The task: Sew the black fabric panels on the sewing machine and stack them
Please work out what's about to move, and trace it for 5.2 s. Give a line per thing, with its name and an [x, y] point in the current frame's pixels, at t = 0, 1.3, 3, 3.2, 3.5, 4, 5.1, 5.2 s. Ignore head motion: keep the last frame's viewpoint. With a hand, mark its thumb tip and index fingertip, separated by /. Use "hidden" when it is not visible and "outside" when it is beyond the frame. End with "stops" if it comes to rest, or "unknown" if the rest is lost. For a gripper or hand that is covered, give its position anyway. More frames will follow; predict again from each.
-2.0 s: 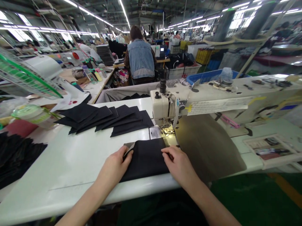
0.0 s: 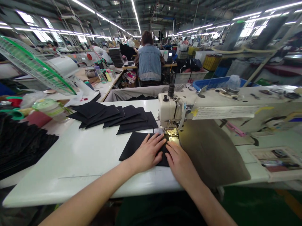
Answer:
black fabric panel: [143, 149] [146, 137] [147, 124] [148, 134] [151, 154] [147, 154] [145, 145] [145, 145]
left hand: [161, 153]/[167, 142] [162, 159]/[169, 150] [142, 127]/[144, 124] unknown
right hand: [169, 153]/[163, 145] [169, 158]/[165, 150] [167, 160]/[164, 151] [167, 159]/[164, 151] [167, 154]/[162, 147] [166, 160]/[161, 150] [168, 153]/[164, 145] [172, 160]/[168, 150]

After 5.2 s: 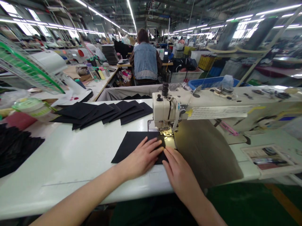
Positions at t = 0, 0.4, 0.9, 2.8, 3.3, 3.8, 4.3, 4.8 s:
black fabric panel: [139, 148] [139, 147] [139, 142] [132, 125] stops
black fabric panel: [207, 151] [207, 152] [207, 151] [211, 158] [171, 177] [150, 165] [143, 169] [142, 171]
left hand: [157, 160]/[165, 150] [158, 174]/[169, 165] [157, 167]/[167, 158] [153, 138]/[155, 129] [137, 190]/[153, 185] [135, 155]/[133, 163] [130, 160]/[129, 162] [126, 162]/[122, 166]
right hand: [167, 161]/[163, 151] [207, 193]/[198, 183] [213, 190]/[202, 185] [206, 186]/[197, 174] [185, 214]/[181, 212] [166, 158]/[168, 144] [166, 168]/[160, 166] [163, 165]/[158, 163]

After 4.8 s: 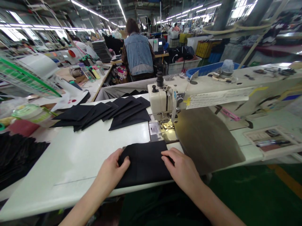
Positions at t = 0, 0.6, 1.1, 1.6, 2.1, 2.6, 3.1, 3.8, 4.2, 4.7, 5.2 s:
black fabric panel: [145, 163] [145, 162] [143, 167] [144, 166] [141, 165] [139, 146] [139, 144] [140, 138] [137, 127] [136, 123] [136, 123]
left hand: [129, 156]/[126, 161] [128, 156]/[125, 160] [124, 156]/[122, 161] [123, 155]/[124, 152] [158, 167]/[163, 149] [158, 149]/[163, 134] [158, 146]/[163, 132] [159, 160]/[168, 150] [156, 140]/[162, 134] [154, 132]/[160, 127] [154, 132]/[160, 127]
right hand: [165, 156]/[161, 155] [164, 156]/[161, 154] [164, 159]/[160, 155] [164, 160]/[160, 155] [167, 160]/[156, 155] [162, 144]/[158, 139] [164, 142]/[158, 136] [168, 158]/[164, 148] [161, 140]/[160, 135] [162, 142]/[160, 136] [163, 142]/[160, 136]

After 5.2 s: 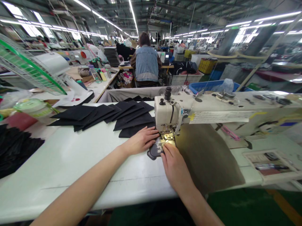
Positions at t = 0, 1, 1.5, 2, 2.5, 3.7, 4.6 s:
black fabric panel: [138, 131] [137, 141] [144, 157] [140, 156] [140, 153] [139, 140] [137, 132]
left hand: [155, 141]/[161, 137] [118, 126]/[116, 113] [133, 167]/[143, 151] [158, 161]/[163, 147] [158, 158]/[162, 144] [158, 160]/[165, 151] [157, 143]/[162, 138]
right hand: [163, 154]/[160, 146] [165, 162]/[163, 155] [142, 168]/[142, 152] [162, 162]/[159, 149] [162, 157]/[160, 146] [213, 196]/[204, 189] [225, 187]/[218, 180]

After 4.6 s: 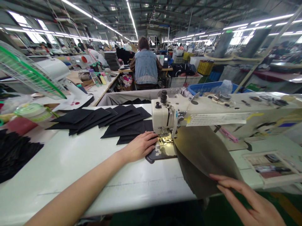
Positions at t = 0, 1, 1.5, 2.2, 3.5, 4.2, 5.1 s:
black fabric panel: [208, 157] [184, 182] [143, 176] [143, 168] [136, 158] [137, 154] [137, 139]
left hand: [155, 146]/[160, 140] [157, 207]/[172, 200] [121, 173]/[110, 194] [130, 158]/[127, 162] [155, 160]/[161, 147] [155, 158]/[160, 145] [154, 152]/[162, 148]
right hand: [223, 191]/[216, 184] outside/[162, 215] [171, 181]/[168, 181] [164, 162]/[160, 161] [162, 159]/[158, 151] [162, 158]/[158, 149] [161, 153]/[158, 148]

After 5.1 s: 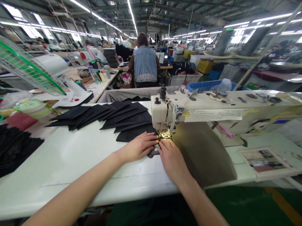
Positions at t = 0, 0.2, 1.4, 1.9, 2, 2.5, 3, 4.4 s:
black fabric panel: [136, 134] [136, 131] [129, 130] [140, 157] [146, 161] [142, 160] [138, 151] [138, 142]
left hand: [153, 147]/[161, 143] [153, 142]/[160, 138] [139, 138]/[143, 136] [126, 151]/[142, 141] [128, 160]/[141, 148] [142, 162]/[143, 147] [154, 153]/[159, 141] [155, 165]/[164, 156]
right hand: [160, 148]/[157, 144] [160, 149]/[157, 144] [160, 160]/[157, 151] [165, 156]/[160, 149] [164, 155]/[159, 148] [160, 163]/[158, 153] [158, 155]/[156, 146] [210, 190]/[201, 183]

